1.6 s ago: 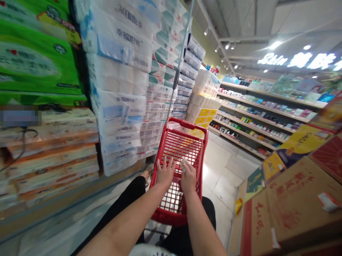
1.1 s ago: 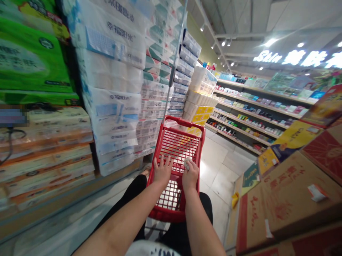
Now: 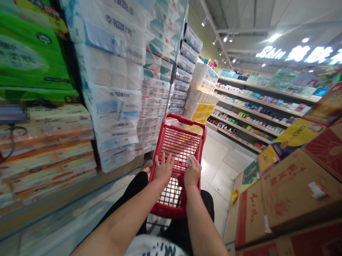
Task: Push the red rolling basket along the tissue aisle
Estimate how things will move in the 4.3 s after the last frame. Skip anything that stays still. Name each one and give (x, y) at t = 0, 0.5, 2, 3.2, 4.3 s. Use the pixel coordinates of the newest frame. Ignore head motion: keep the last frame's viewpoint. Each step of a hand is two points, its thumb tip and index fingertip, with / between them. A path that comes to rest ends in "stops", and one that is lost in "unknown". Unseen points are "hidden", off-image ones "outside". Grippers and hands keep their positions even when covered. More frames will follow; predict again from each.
crumpled white cloth: (190, 161) (181, 158) (187, 162) (189, 170) (183, 170)
right hand: (191, 165)/(189, 157) (185, 166)/(182, 158) (190, 166)/(186, 160) (191, 173)/(188, 173) (186, 174)/(183, 172)

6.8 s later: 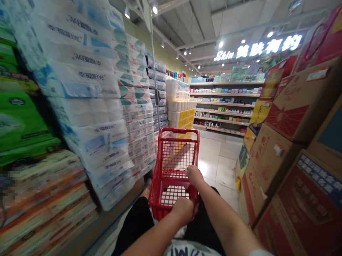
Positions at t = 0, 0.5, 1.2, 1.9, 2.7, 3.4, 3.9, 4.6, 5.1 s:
red shopping cart: (176, 174) (178, 167) (183, 167) (183, 167) (183, 170) stops
crumpled white cloth: (186, 172) (176, 174) (179, 173) (173, 179) (163, 194) (162, 192) (167, 191) (169, 189) (159, 189)
left hand: (198, 204)/(192, 205) (169, 190)/(167, 195) (162, 186)/(161, 191) (157, 183)/(158, 186) (154, 184)/(155, 188) (154, 182)/(154, 185) (153, 182)/(153, 185) stops
right hand: (188, 172)/(186, 173) (182, 180)/(175, 174) (184, 178)/(177, 173) (178, 187)/(171, 179) (167, 196)/(162, 194) (166, 194)/(162, 194) (169, 191)/(168, 190) (171, 188)/(169, 188) (163, 190)/(159, 188)

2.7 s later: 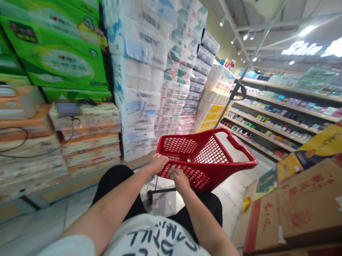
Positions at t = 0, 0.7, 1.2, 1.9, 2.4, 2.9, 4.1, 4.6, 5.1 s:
crumpled white cloth: (172, 172) (171, 170) (175, 171) (178, 171) (169, 167) (171, 167) (168, 166) (169, 173) (173, 170)
right hand: (175, 176)/(170, 172) (174, 173)/(170, 172) (178, 173)/(176, 172) (180, 171)/(178, 170) (173, 169)/(170, 166) (175, 172)/(172, 167) (172, 172)/(168, 167) (172, 174)/(169, 172) (178, 173)/(175, 168)

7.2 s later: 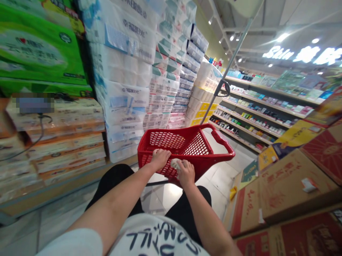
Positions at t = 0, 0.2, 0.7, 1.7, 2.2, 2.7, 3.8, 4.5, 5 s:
crumpled white cloth: (175, 164) (175, 169) (172, 167) (173, 172) (171, 170) (174, 176) (176, 176) (179, 178) (177, 170)
left hand: (169, 154)/(169, 156) (168, 154)/(168, 157) (164, 153)/(164, 156) stops
right hand: (179, 168)/(178, 163) (180, 170)/(177, 168) (177, 171)/(175, 166) (176, 178)/(169, 172) (174, 175)/(173, 168) (175, 180)/(175, 173) (178, 179)/(177, 172) (180, 181)/(180, 174) (181, 173)/(180, 166)

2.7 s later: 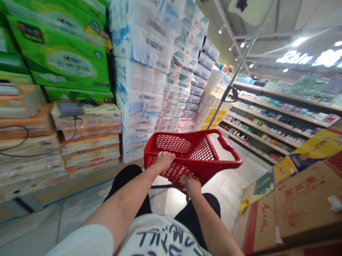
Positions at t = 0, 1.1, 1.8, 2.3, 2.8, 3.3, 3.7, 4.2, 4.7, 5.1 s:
crumpled white cloth: (184, 180) (185, 179) (188, 182) (187, 174) (192, 177) (194, 179) (190, 175) (184, 171) (180, 169) (182, 173)
right hand: (184, 184)/(185, 177) (188, 183)/(187, 176) (189, 185)/(189, 179) (191, 177)/(190, 170) (194, 178)/(196, 173) (195, 179)/(196, 175) (192, 176)/(194, 172) (185, 172)/(185, 166) (184, 175)/(181, 169) (186, 177)/(183, 172)

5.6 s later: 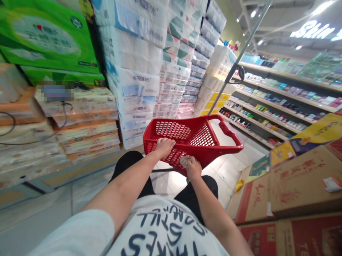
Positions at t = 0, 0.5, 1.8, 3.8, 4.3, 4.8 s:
red shopping cart: (187, 144) (187, 144) (193, 143) (124, 97) (124, 97) (154, 112)
crumpled white cloth: (184, 161) (195, 165) (190, 146) hidden hidden hidden
left hand: (174, 144)/(174, 146) (174, 143)/(174, 146) (166, 135)/(168, 134) unknown
right hand: (187, 165)/(185, 160) (199, 167)/(196, 160) (194, 147)/(193, 143) unknown

